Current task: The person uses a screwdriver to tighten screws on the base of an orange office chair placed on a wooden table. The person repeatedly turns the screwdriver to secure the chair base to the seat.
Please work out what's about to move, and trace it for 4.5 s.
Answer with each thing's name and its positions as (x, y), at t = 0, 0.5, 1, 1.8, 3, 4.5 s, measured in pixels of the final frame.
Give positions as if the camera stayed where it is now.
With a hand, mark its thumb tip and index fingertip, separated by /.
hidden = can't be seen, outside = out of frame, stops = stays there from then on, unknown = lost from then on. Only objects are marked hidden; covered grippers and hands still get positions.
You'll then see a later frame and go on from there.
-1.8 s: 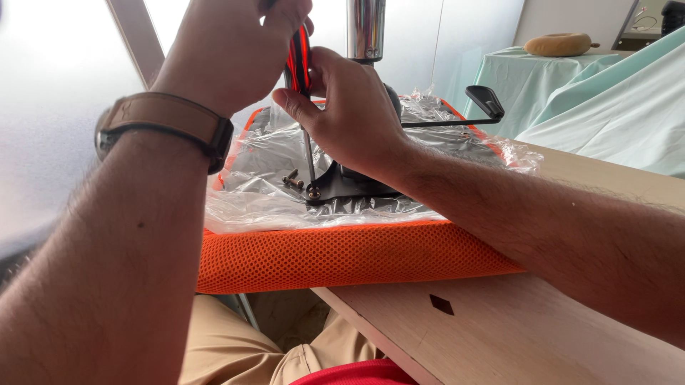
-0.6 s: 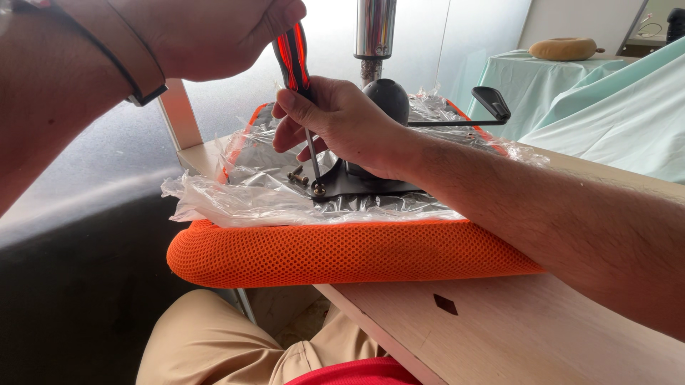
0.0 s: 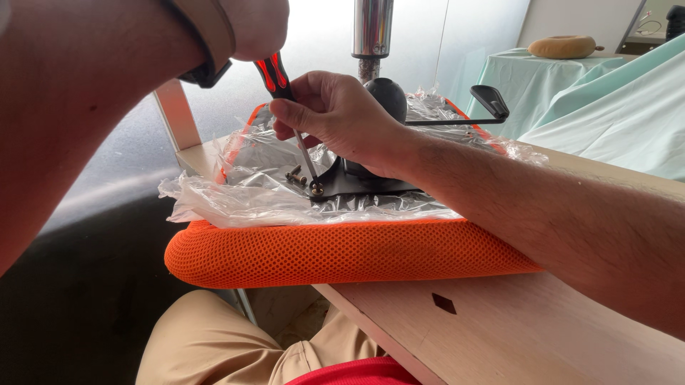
red and black screwdriver: (280, 89) (291, 83) (291, 81) (312, 80) stops
right hand: (278, 107)/(279, 107) (281, 106)/(279, 107) (285, 101)/(277, 103) (284, 91)/(280, 107) (280, 95)/(287, 98) (286, 87)/(286, 103)

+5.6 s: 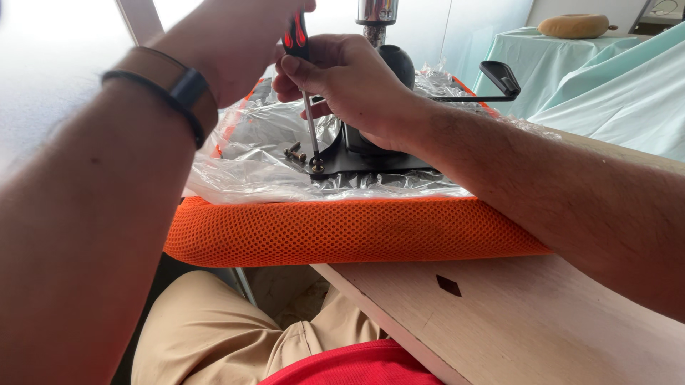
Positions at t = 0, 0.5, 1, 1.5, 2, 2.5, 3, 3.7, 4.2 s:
red and black screwdriver: (298, 49) (311, 55) (303, 52) (299, 47) (295, 46) (305, 49) (308, 51) (295, 51) (300, 49)
left hand: (306, 24)/(292, 29) (333, 9)/(304, 35) outside/(306, 23) outside/(292, 12) (299, 17)/(295, 18) (304, 30)/(300, 38) (309, 10)/(305, 36) (296, 25)/(289, 30) (294, 26)/(295, 25)
right hand: (285, 62)/(280, 71) (279, 72)/(285, 73) (283, 61)/(281, 84) (289, 57)/(278, 87) (292, 58)/(282, 84) (289, 58)/(282, 72) (287, 57)/(279, 74) (284, 62)/(283, 74) (285, 58)/(280, 67)

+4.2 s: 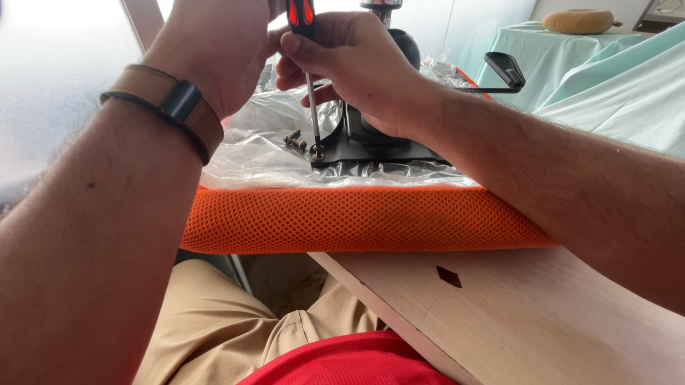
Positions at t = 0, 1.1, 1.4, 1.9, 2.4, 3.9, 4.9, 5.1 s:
red and black screwdriver: (303, 32) (303, 42) (306, 32) (268, 14) (283, 6) (299, 31) (293, 7) (300, 28)
left hand: (297, 7)/(298, 6) outside outside outside outside outside outside outside
right hand: (287, 41)/(282, 51) (282, 63)/(288, 63) (290, 53)/(282, 60) (288, 62)/(291, 66) (289, 72)/(285, 71) (292, 55)/(291, 59) (289, 69)/(303, 60) (293, 52)/(290, 59)

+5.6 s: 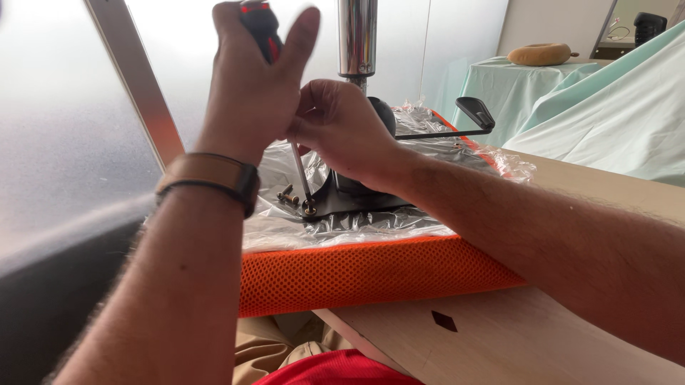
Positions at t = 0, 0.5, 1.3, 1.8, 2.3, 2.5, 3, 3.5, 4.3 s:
red and black screwdriver: (276, 58) (282, 108) (273, 104) (272, 75) (264, 66) (266, 52) (288, 134) (298, 111) (291, 97)
left hand: (302, 18)/(264, 23) (294, 50)/(258, 32) (284, 50)/(237, 41) (306, 57)/(270, 52) (284, 61)/(237, 20) (279, 53)/(245, 6) (278, 24)/(254, 11) (309, 33)/(272, 17) (298, 23)/(294, 23)
right hand: (276, 122)/(283, 118) (266, 146)/(268, 132) (269, 123)/(271, 113) (280, 117)/(269, 110) (274, 126)/(276, 111) (281, 118)/(267, 107) (280, 116)/(268, 108) (275, 119)/(276, 111) (279, 107)/(268, 123)

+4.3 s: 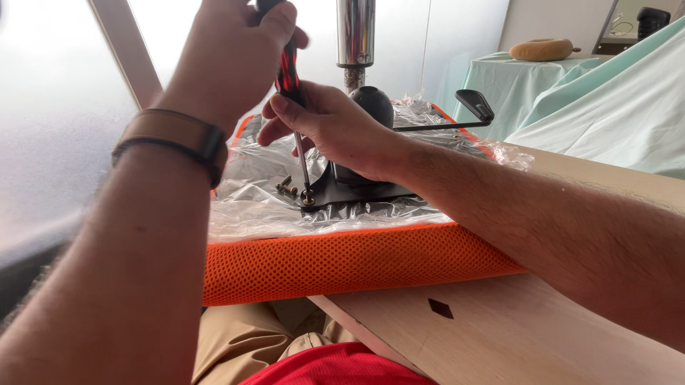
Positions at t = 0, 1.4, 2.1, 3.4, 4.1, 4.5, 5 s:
red and black screwdriver: (290, 90) (292, 146) (295, 147) hidden hidden (289, 92) (295, 109)
left hand: (296, 16)/(292, 16) (274, 33)/(257, 2) (289, 17)/(261, 2) (304, 28)/(283, 15) (307, 37)/(276, 19) (293, 42)/(274, 18) (298, 34)/(273, 18)
right hand: (278, 99)/(268, 116) (276, 127)/(270, 125) (275, 121)/(268, 120) (283, 126)/(274, 124) (285, 127)/(278, 132) (278, 114)/(270, 120) (277, 114)/(269, 119)

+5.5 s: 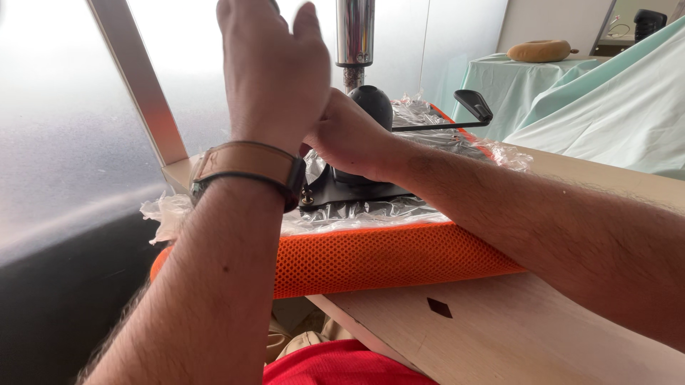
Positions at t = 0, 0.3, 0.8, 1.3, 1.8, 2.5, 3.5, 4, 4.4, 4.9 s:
red and black screwdriver: (304, 179) (306, 166) (292, 94) (305, 185) (287, 93) (280, 95) (278, 39) (306, 100) (302, 99) (297, 99)
left hand: (300, 10)/(275, 2) outside/(288, 16) outside/(291, 4) outside/(293, 20) outside/(271, 7) (273, 7)/(264, 28) (305, 26)/(266, 22) (305, 28)/(289, 22) unknown
right hand: (286, 127)/(278, 135) (288, 121)/(277, 121) (283, 119)/(267, 130) (286, 118)/(272, 123) (277, 119)/(269, 128) (278, 114)/(264, 122) (272, 127)/(273, 107) (280, 117)/(276, 115) (290, 128)/(286, 130) (284, 129)/(271, 132)

